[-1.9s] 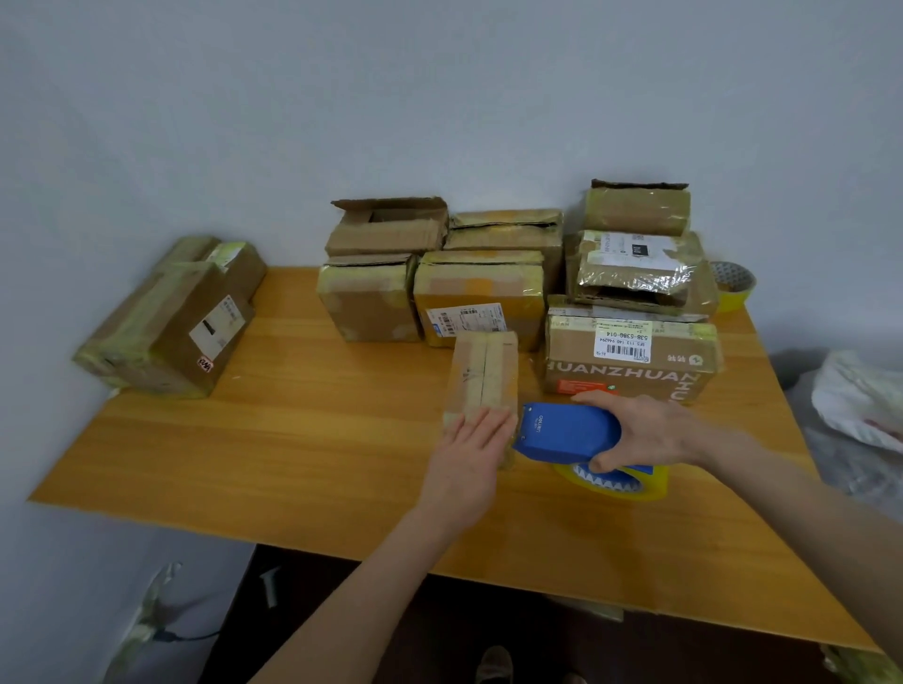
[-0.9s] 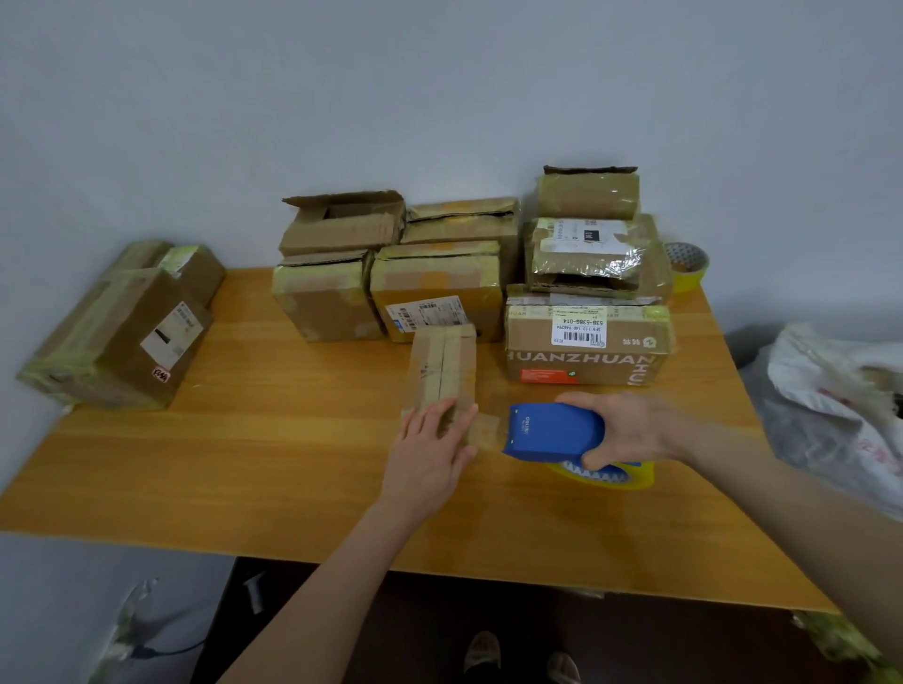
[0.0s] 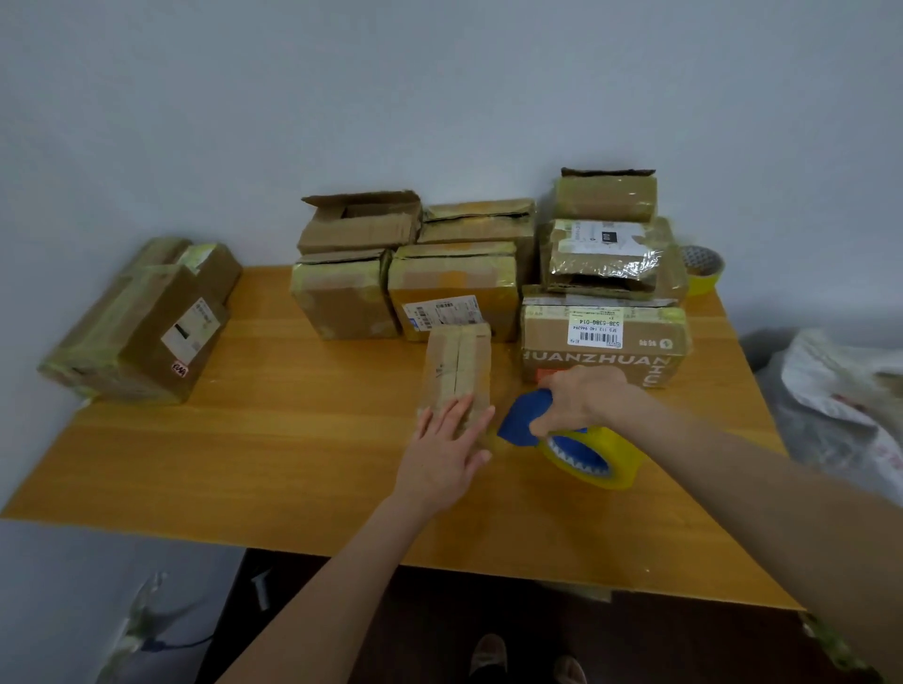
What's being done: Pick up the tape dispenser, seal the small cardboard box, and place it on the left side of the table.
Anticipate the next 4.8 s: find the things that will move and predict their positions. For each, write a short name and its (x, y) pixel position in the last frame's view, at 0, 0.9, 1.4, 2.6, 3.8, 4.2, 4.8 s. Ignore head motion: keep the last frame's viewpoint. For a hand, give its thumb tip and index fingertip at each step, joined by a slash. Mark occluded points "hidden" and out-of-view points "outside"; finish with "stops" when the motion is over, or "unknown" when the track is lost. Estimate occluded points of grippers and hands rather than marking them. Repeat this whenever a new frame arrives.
blue tape dispenser with yellow roll: (571, 437) (593, 442) (602, 436) stops
small narrow cardboard box: (456, 385) (455, 389) (454, 384) (456, 384) (454, 386) (443, 375) (486, 395)
left hand: (487, 445)/(489, 402) (408, 416)/(402, 390) (442, 416)/(412, 390) (456, 430)/(422, 411) (405, 394)/(408, 337) (440, 389)/(386, 370) (503, 428)/(478, 381)
right hand: (536, 436)/(535, 395) (600, 409)/(607, 398) (455, 419)/(489, 375) (463, 433)/(481, 399) (478, 403)/(496, 343) (475, 409)/(495, 376) (512, 418)/(525, 415)

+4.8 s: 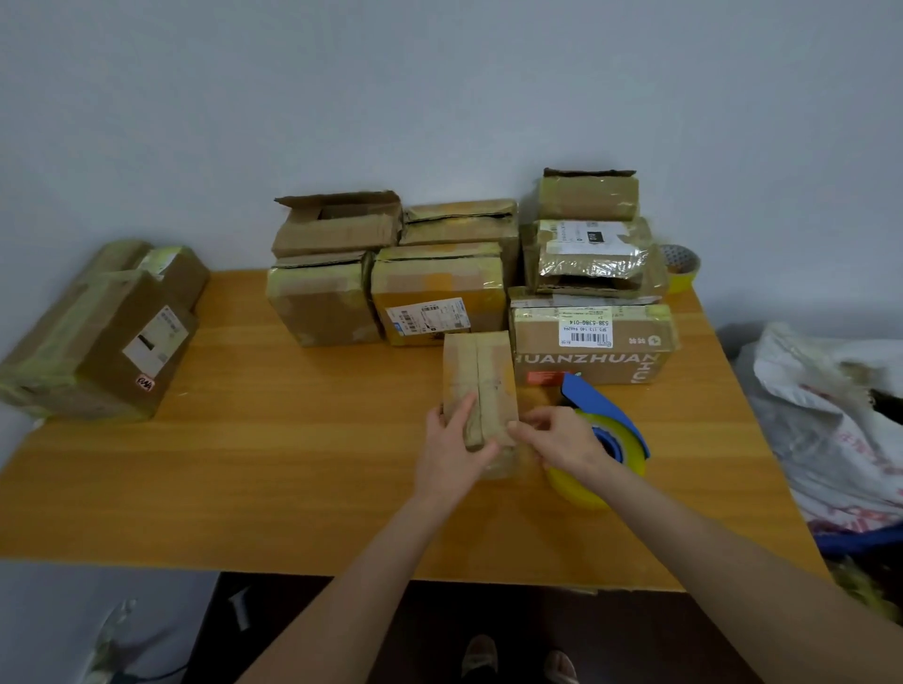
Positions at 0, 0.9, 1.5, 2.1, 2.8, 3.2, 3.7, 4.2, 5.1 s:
blue tape dispenser with yellow roll: (601, 437) (595, 440) (596, 439) (605, 426) (565, 414) (564, 424) (598, 443) (594, 448) (576, 459)
left hand: (498, 434)/(471, 386) (479, 456)/(467, 391) (472, 455)/(468, 399) (460, 399)/(449, 372) (479, 398)/(490, 405) (478, 407)/(483, 410) (416, 430)/(417, 441) (429, 433)/(432, 439) (488, 465)/(500, 411)
right hand: (507, 422)/(519, 418) (600, 425)/(617, 388) (599, 436)/(618, 401) (610, 450)/(606, 402) (593, 452)/(557, 385) (583, 455)/(548, 390) (628, 473)/(581, 413) (619, 474)/(577, 418) (582, 490)/(555, 415)

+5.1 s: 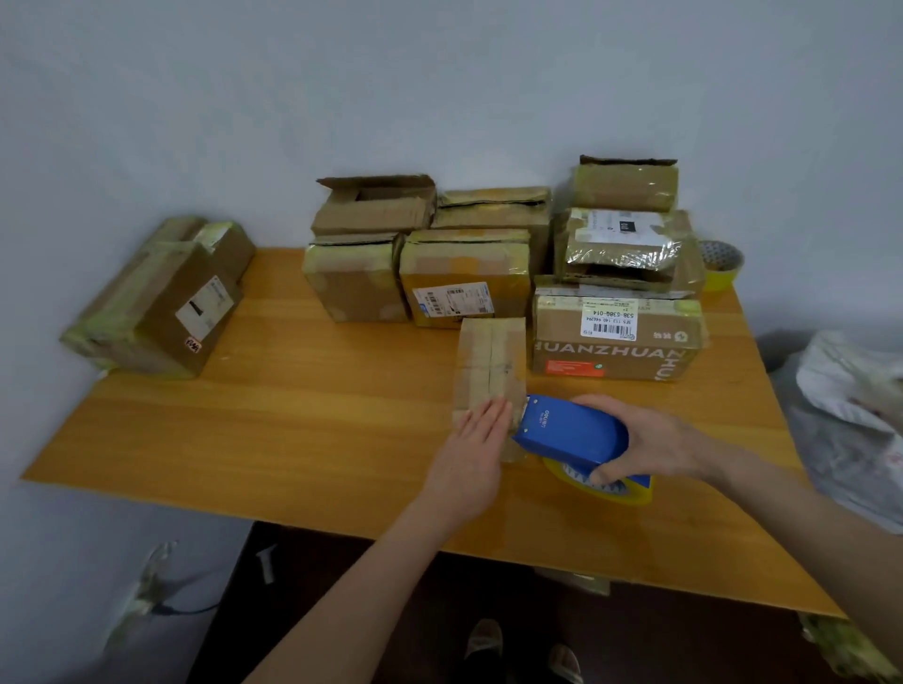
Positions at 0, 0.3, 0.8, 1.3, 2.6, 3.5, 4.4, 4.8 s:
blue tape dispenser with yellow roll: (584, 446) (605, 439) (597, 443) (616, 424) stops
small narrow cardboard box: (490, 385) (495, 386) (493, 386) (496, 383) (493, 384) (499, 382) (483, 369) (437, 376)
left hand: (496, 444)/(511, 393) (494, 452)/(511, 399) (497, 452)/(511, 398) (510, 427)/(516, 397) (466, 418)/(469, 413) (490, 427)/(468, 412) (462, 384)/(452, 375) (406, 386)/(403, 384)
right hand: (587, 477)/(567, 401) (626, 466)/(592, 391) (600, 455)/(561, 400) (601, 411)/(594, 370) (510, 414)/(538, 376) (510, 426)/(520, 393) (487, 402)/(505, 383) (450, 400)/(459, 383)

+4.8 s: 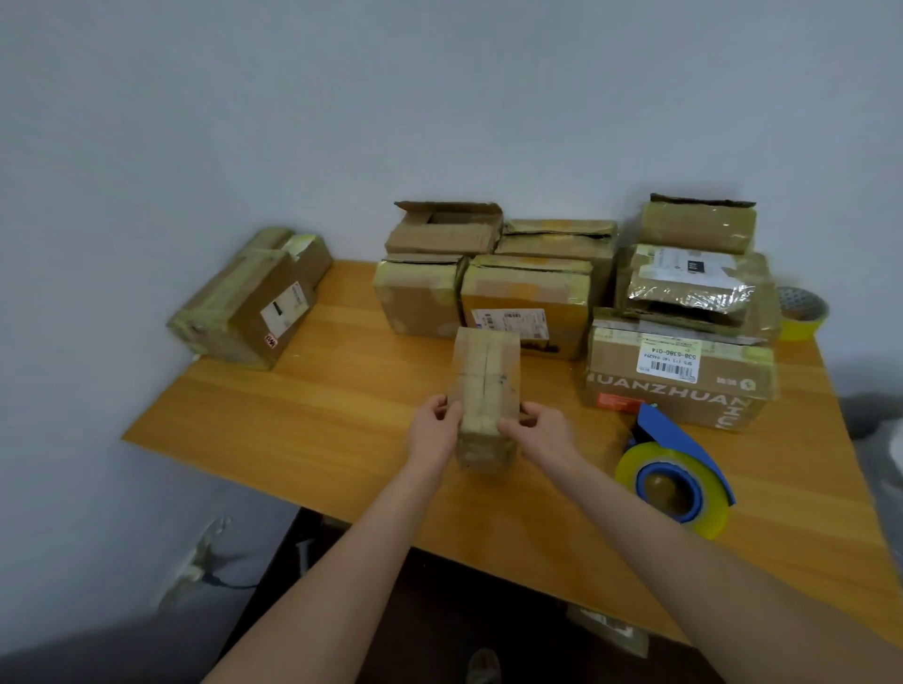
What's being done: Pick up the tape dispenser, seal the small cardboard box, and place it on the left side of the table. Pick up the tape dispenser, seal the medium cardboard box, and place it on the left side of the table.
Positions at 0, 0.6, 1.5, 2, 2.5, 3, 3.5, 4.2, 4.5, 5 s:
small narrow cardboard box: (485, 395) (335, 317) (195, 193) (189, 274) stops
medium cardboard box with orange tape and white label: (526, 305) (526, 305) (526, 305) (526, 305) (526, 305) (526, 305) (519, 296) (527, 283) (502, 344) (529, 421)
left hand: (455, 401)/(452, 398) (292, 316)/(295, 314) (148, 194)/(149, 184) (152, 251)/(164, 248) (267, 263)/(275, 247) (446, 310)/(452, 295) (538, 293)/(528, 264) (482, 244)/(459, 238) (445, 305)/(428, 305) (482, 377)/(449, 363)
right hand: (496, 419)/(506, 404) (323, 333)/(346, 319) (178, 207)/(198, 203) (178, 259)/(204, 254) (286, 272)/(315, 253) (471, 322)/(495, 302) (563, 318)/(591, 296) (577, 286)/(601, 291) (549, 340)/(571, 341) (574, 408)/(620, 395)

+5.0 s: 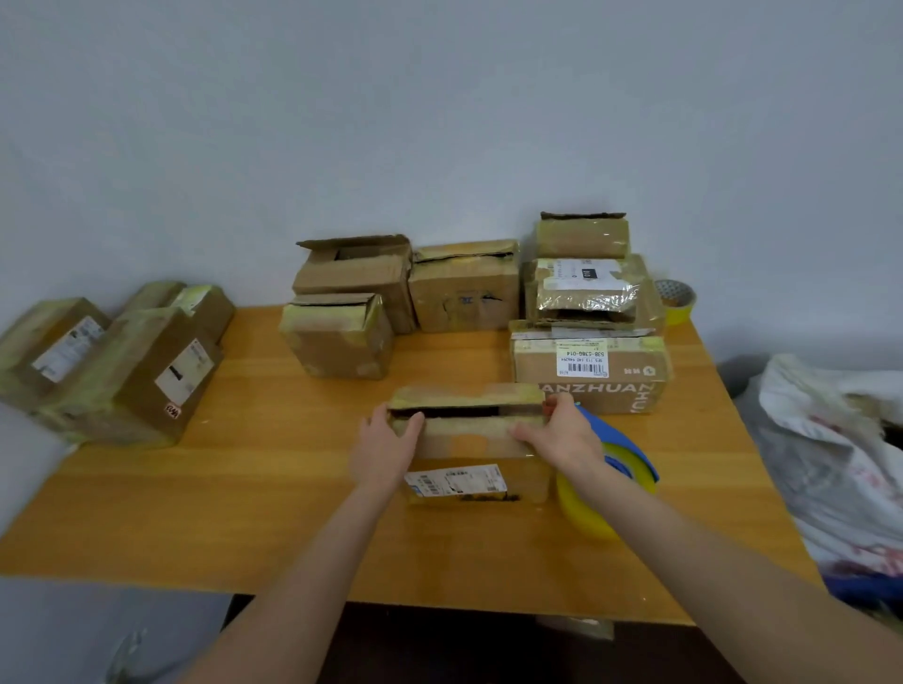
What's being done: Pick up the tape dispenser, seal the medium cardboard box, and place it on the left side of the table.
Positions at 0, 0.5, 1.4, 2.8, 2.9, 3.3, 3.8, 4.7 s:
blue tape dispenser with yellow roll: (610, 470) (610, 470) (611, 470) (483, 387) (482, 388) (479, 387) (488, 383) (485, 383)
medium cardboard box with orange tape and white label: (470, 443) (471, 440) (473, 442) (446, 464) stops
left hand: (416, 409)/(381, 400) (472, 459)/(455, 398) (463, 472)/(455, 403) (426, 388)/(433, 397) (435, 394)/(438, 398) (437, 397)/(439, 396) (435, 403)/(437, 394) (427, 391)/(419, 391)
right hand: (509, 422)/(547, 401) (539, 415)/(549, 397) (587, 453)/(625, 429) (495, 408)/(485, 363) (494, 406)/(483, 363) (490, 406)/(479, 363) (498, 403)/(487, 360) (497, 400)/(489, 361)

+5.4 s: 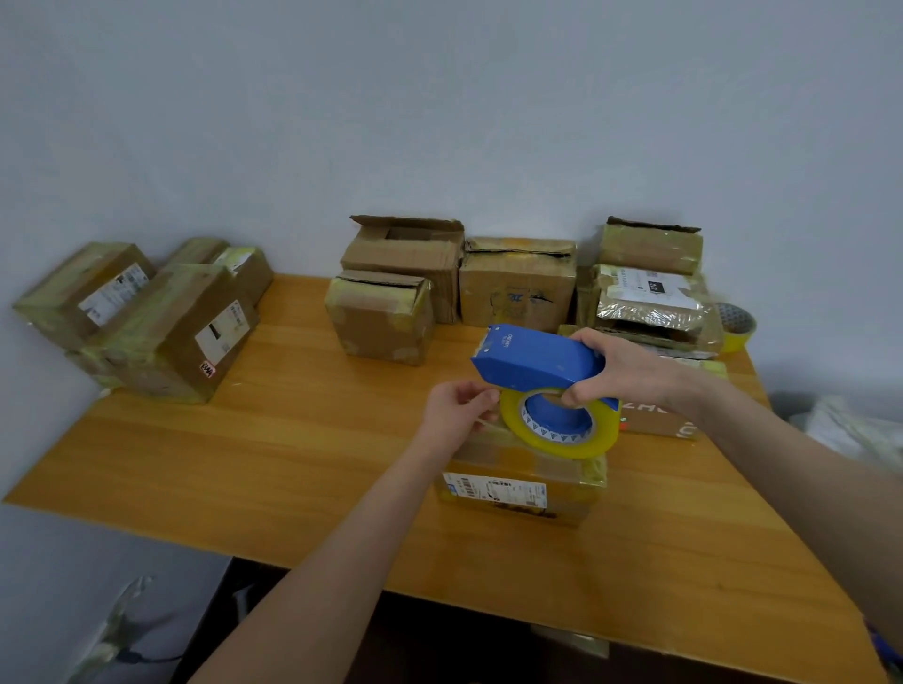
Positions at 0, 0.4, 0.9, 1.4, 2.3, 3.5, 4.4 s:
blue tape dispenser with yellow roll: (547, 386) (545, 387) (544, 389) (542, 386) (546, 399) (634, 418) (643, 468)
medium cardboard box with orange tape and white label: (519, 470) (519, 470) (519, 470) (519, 470) (528, 465) (531, 451) (519, 438)
left hand: (493, 391)/(496, 391) (461, 362)/(457, 360) (487, 378)/(490, 391) (434, 381)/(435, 390) (495, 451)/(474, 388) (508, 473)/(502, 402) (550, 495)/(557, 415)
right hand: (561, 404)/(555, 364) (558, 405)/(551, 362) (560, 406)/(552, 365) (554, 399)/(528, 343) (528, 411)/(518, 343) (628, 425)/(598, 369) (654, 493)/(623, 427)

